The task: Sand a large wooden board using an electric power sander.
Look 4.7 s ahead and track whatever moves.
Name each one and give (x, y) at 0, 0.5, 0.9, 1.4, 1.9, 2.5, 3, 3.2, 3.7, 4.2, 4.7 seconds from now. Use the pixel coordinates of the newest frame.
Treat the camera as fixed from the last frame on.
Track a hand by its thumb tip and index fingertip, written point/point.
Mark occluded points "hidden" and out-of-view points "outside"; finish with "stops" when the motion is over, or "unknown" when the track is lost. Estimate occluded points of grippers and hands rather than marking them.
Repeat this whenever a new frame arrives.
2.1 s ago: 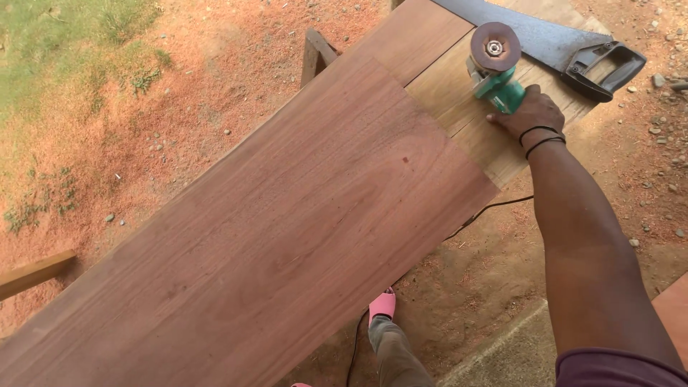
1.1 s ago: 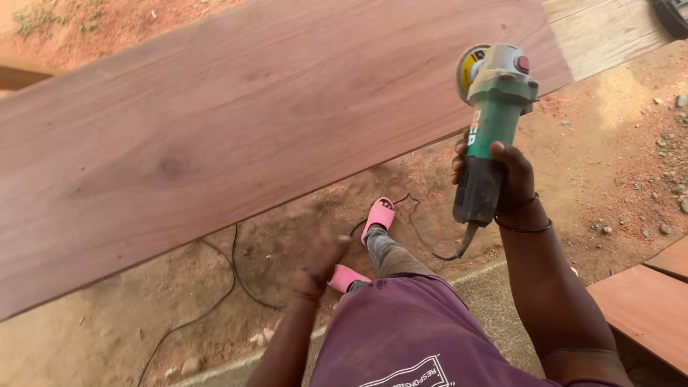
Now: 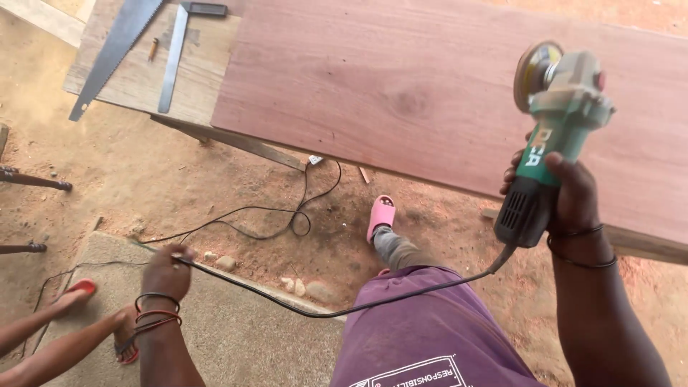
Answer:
green corded electric sander: (552, 138) (408, 91) (352, 67) (351, 67) (335, 62) (298, 71) (322, 15) outside (352, 0) (325, 38) (288, 22)
left hand: (183, 252)/(179, 252) (263, 196)/(270, 191) (303, 140)/(308, 141) (302, 118)/(304, 114) (303, 126)/(301, 140) (295, 131)/(290, 110) (285, 179)/(289, 176) (224, 212)/(233, 213) (50, 255)/(56, 253) (180, 142)/(173, 127) (293, 79)/(272, 47)
right hand: (552, 158)/(530, 143) (403, 101)/(394, 94) (343, 73)/(340, 80) (355, 63)/(352, 72) (318, 71)/(333, 70) (284, 84)/(298, 80) (307, 28)/(319, 28) (330, 11)/(340, 14) (341, 13)/(347, 21) (313, 46)/(323, 43) (276, 36)/(293, 33)

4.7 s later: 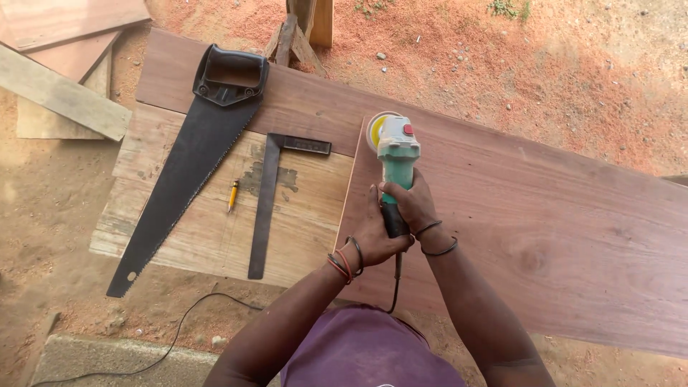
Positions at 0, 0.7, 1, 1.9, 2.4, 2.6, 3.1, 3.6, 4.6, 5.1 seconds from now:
green corded electric sander: (396, 167) (388, 156) (389, 155) (464, 182) (534, 210) (546, 216) (457, 190) (379, 173) (392, 174) (387, 167)
left hand: (409, 239)/(368, 185) (404, 225)/(380, 179) (407, 223)/(378, 174) (469, 252)/(441, 194) (527, 277)/(504, 213) (531, 285)/(510, 220) (463, 264)/(441, 206) (399, 243)/(373, 194) (404, 244)/(381, 192) (398, 236)/(380, 185)
right hand: (384, 184)/(393, 171) (376, 173)/(386, 161) (378, 171)/(388, 161) (451, 195)/(457, 188) (517, 219)/(521, 213) (531, 224)/(532, 219) (443, 206)/(453, 197) (368, 192)/(381, 178) (378, 190)/(392, 180) (374, 183)/(387, 172)

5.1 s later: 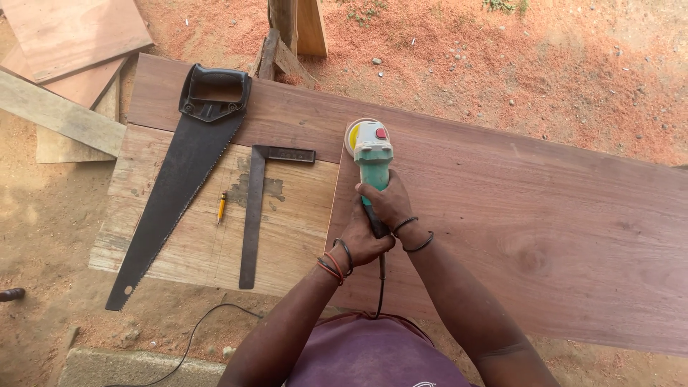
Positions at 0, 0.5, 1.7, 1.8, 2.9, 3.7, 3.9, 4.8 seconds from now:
green corded electric sander: (373, 170) (371, 166) (428, 176) (450, 181) (649, 246) (479, 195) (402, 184) (359, 182)
left hand: (389, 237)/(367, 188) (387, 232)/(366, 185) (430, 243)/(408, 189) (451, 250)/(429, 195) (633, 309)/(615, 248) (492, 269)/(461, 213) (429, 251)/(397, 204) (386, 249)/(356, 204)
right hand: (361, 186)/(375, 174) (360, 181)/(374, 169) (412, 186)/(424, 180) (434, 192)/(445, 187) (633, 248)/(627, 245) (467, 210)/(473, 199) (393, 201)/(405, 185) (347, 199)/(362, 185)

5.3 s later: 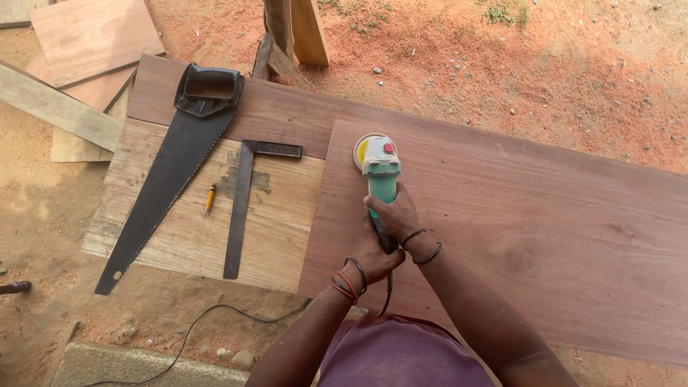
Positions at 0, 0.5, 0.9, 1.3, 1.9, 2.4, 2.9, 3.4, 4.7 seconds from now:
green corded electric sander: (381, 184) (362, 172) (437, 185) (506, 205) (574, 223) (637, 238) (680, 253) (677, 257) (466, 200)
left hand: (398, 250)/(366, 202) (385, 237)/(368, 201) (442, 253)/(420, 200) (507, 274)/(483, 216) (579, 293)/(554, 239) (631, 307)/(606, 246) (663, 318)/(642, 257) (658, 322)/(637, 260) (481, 264)/(462, 227)
right hand: (367, 198)/(382, 188) (349, 188)/(367, 176) (421, 195)/(434, 188) (488, 213)/(498, 208) (559, 230)/(565, 226) (622, 243)/(620, 241) (668, 255)/(662, 253) (660, 259)/(658, 259) (454, 212)/(463, 201)

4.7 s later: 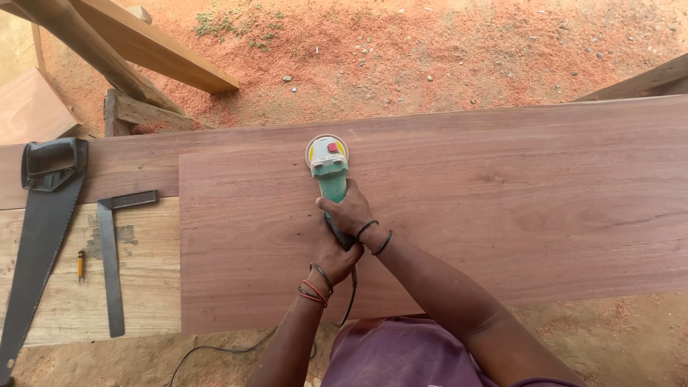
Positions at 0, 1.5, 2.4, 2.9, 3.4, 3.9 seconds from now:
green corded electric sander: (332, 184) (592, 174) (484, 177) (562, 163) (622, 163) (565, 158)
left hand: (360, 240)/(339, 210) (588, 240)/(557, 189) (517, 238)/(482, 205) (572, 228)/(534, 184) (619, 227)/(590, 177) (572, 223)/(540, 177)
right hand: (320, 200)/(338, 185) (576, 178)/(577, 178) (481, 197)/(488, 179) (550, 175)/(554, 169) (607, 167)/(606, 166) (553, 165)/(556, 163)

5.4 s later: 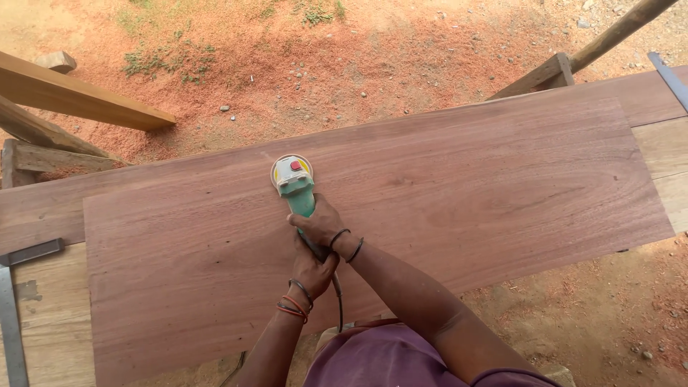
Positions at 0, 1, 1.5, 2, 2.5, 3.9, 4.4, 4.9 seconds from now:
green corded electric sander: (299, 199) (459, 166) (530, 158) (494, 162) (371, 182) (283, 199) (406, 185) (404, 185)
left hand: (333, 251)/(302, 222) (478, 224)/(442, 190) (533, 218)/(510, 176) (500, 223)/(471, 180) (387, 242)/(359, 205) (300, 258)/(272, 222) (412, 246)/(385, 204) (410, 246)/(386, 203)
right hand: (291, 219)/(307, 200) (450, 178)/(459, 171) (515, 165)/(518, 164) (481, 169)/(484, 167) (359, 191)/(370, 186) (267, 214)/(290, 201) (391, 193)/(400, 190) (389, 191)/(398, 188)

